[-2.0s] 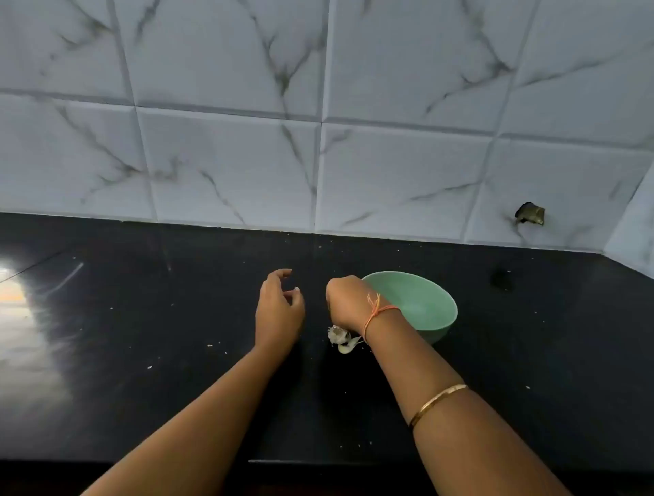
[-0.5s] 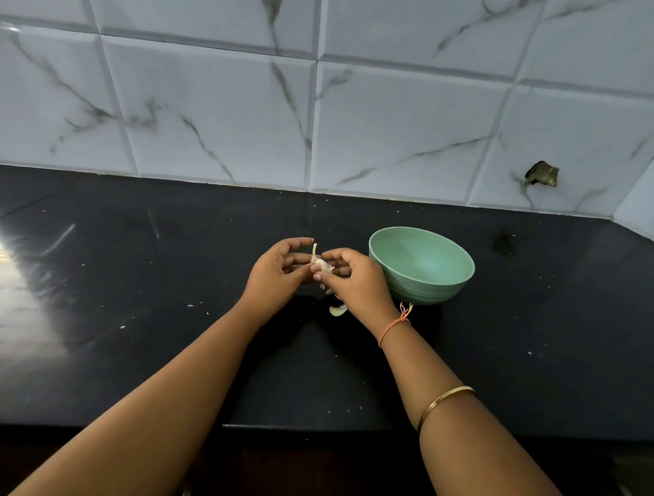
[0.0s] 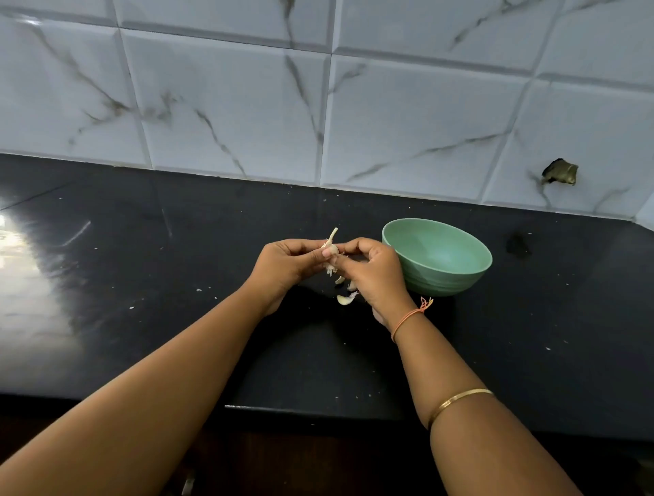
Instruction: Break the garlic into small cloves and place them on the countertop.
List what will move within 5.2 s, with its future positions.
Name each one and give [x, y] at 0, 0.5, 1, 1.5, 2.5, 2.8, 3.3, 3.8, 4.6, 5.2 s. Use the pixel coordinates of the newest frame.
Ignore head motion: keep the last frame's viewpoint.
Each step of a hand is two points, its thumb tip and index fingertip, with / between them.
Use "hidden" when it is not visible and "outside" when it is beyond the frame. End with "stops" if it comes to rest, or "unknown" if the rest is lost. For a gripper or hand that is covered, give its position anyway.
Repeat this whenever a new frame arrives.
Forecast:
garlic bulb with stalk: [330, 254] [332, 255] [333, 252] [335, 249] [323, 247] [328, 250] [327, 242] [338, 246] [327, 239] [321, 249]
left hand: [331, 252]/[335, 246] [334, 253]/[337, 247] [333, 250]/[336, 247] [338, 249]/[347, 246] [316, 237]/[327, 234] [329, 240]/[341, 232] [323, 231]/[333, 236] [334, 241]/[338, 242] [324, 226]/[337, 230] [320, 234]/[331, 243]
right hand: [326, 253]/[330, 252] [327, 253]/[335, 259] [342, 255]/[340, 257] [341, 251]/[336, 247] [349, 260]/[335, 248] [326, 246]/[327, 246] [333, 238]/[332, 243] [348, 234]/[338, 243] [322, 245]/[330, 239] [328, 239]/[327, 250]

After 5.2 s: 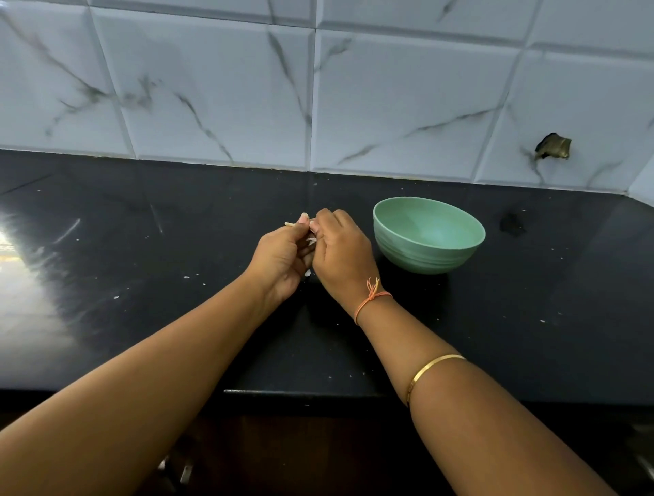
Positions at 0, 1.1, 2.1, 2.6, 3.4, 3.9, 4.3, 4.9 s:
garlic bulb with stalk: [310, 229] [307, 229] [288, 228] [296, 228] [296, 232] [302, 230] [322, 229] [315, 230]
left hand: [309, 215]/[320, 224] [301, 217]/[317, 222] [275, 209]/[294, 212] [323, 216]/[323, 228] [322, 228]/[320, 217] [301, 199]/[330, 198] [324, 220]/[334, 214] [309, 213]/[325, 214]
right hand: [316, 218]/[317, 231] [313, 220]/[317, 231] [327, 226]/[325, 222] [320, 226]/[323, 224] [333, 249]/[321, 239] [303, 232]/[301, 227] [318, 234]/[318, 227] [334, 233]/[321, 220]

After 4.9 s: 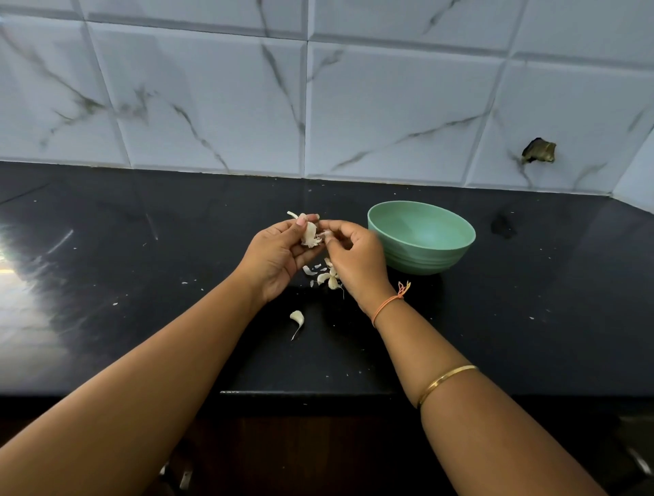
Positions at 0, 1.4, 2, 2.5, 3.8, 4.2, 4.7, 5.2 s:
garlic bulb with stalk: [311, 234] [316, 228] [325, 228] [322, 232] [320, 230] [319, 232] [309, 234] [327, 232]
left hand: [305, 218]/[320, 218] [315, 220]/[328, 221] [322, 228]/[332, 223] [319, 232]/[324, 231] [311, 220]/[328, 219] [308, 222]/[322, 213] [304, 213]/[312, 216] [317, 221]/[326, 221]
right hand: [329, 237]/[316, 224] [316, 239]/[317, 238] [323, 238]/[319, 235] [325, 240]/[325, 239] [326, 227]/[319, 222] [328, 228]/[319, 228] [331, 243]/[325, 230] [323, 236]/[325, 228]

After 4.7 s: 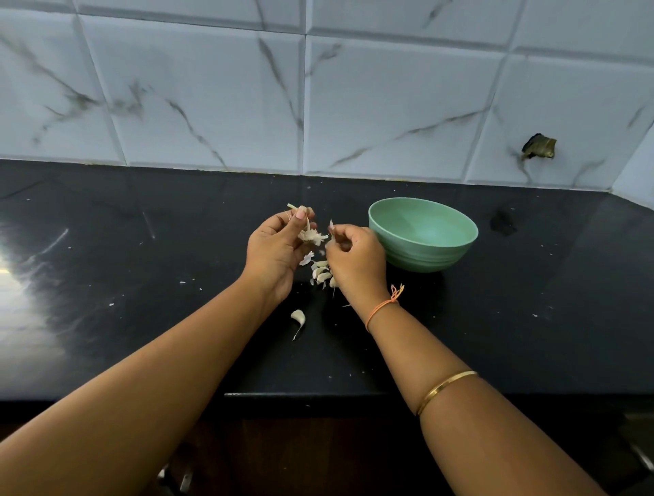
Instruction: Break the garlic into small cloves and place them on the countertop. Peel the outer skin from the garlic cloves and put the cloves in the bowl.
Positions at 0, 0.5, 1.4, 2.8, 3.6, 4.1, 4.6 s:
garlic bulb with stalk: [310, 232] [328, 229] [310, 218] [276, 254] [260, 260] stops
garlic clove with long tip: [298, 317] [298, 317] [298, 317] [298, 317] [298, 317] [299, 305] [336, 287]
left hand: [304, 210]/[312, 214] [317, 218]/[326, 218] [262, 198]/[287, 217] [272, 235]/[265, 235] [273, 231]/[270, 216] [282, 230]/[278, 214] [302, 220]/[289, 206]
right hand: [332, 241]/[326, 228] [324, 234]/[325, 226] [319, 222]/[311, 229] [356, 257]/[343, 261] [326, 272]/[316, 264] [292, 305]/[297, 300] [339, 254]/[342, 249]

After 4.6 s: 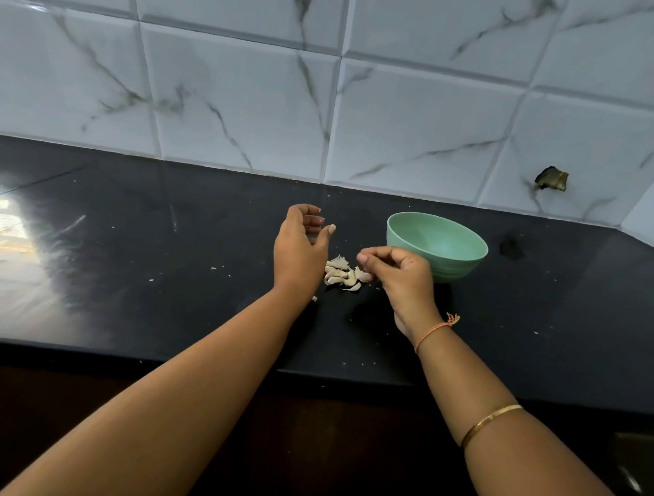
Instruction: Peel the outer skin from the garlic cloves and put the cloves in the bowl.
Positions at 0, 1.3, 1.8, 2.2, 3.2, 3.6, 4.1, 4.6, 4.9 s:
small garlic clove: hidden [358, 255] [366, 242] [363, 244] [360, 247] [362, 247] [360, 248] [361, 247] [368, 245]
left hand: [328, 222]/[318, 209] [345, 223]/[337, 211] [363, 244]/[355, 230] [364, 243]/[349, 229] [354, 245]/[335, 232] [359, 245]/[337, 234] [356, 247]/[334, 237] stops
right hand: [359, 256]/[362, 252] [363, 256]/[358, 251] [368, 241]/[364, 234] [364, 246]/[359, 234] [364, 251]/[359, 245] [369, 250]/[361, 243] [365, 249]/[360, 240] [362, 251]/[359, 241] [369, 246]/[362, 237]

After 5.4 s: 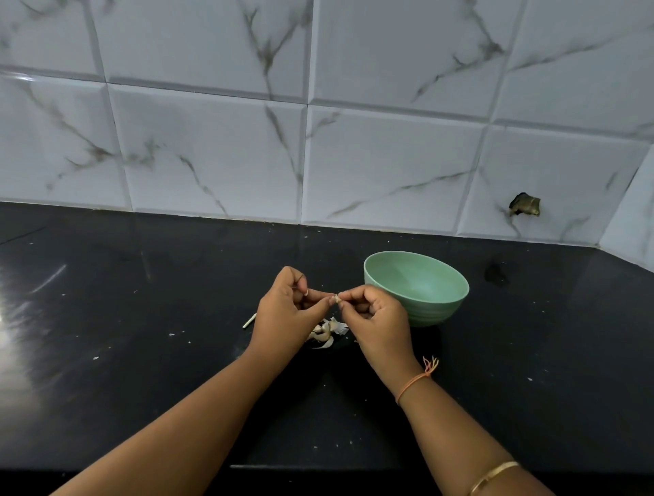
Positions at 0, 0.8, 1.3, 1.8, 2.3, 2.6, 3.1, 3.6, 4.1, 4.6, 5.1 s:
left hand: [332, 300]/[307, 294] [323, 300]/[300, 296] [326, 297]/[301, 294] [332, 300]/[340, 295] [333, 300]/[342, 295] [331, 301]/[340, 301] [315, 294]/[321, 299] [331, 300]/[316, 293] [327, 301]/[309, 304] [326, 306]/[306, 306] [324, 307]/[304, 306]

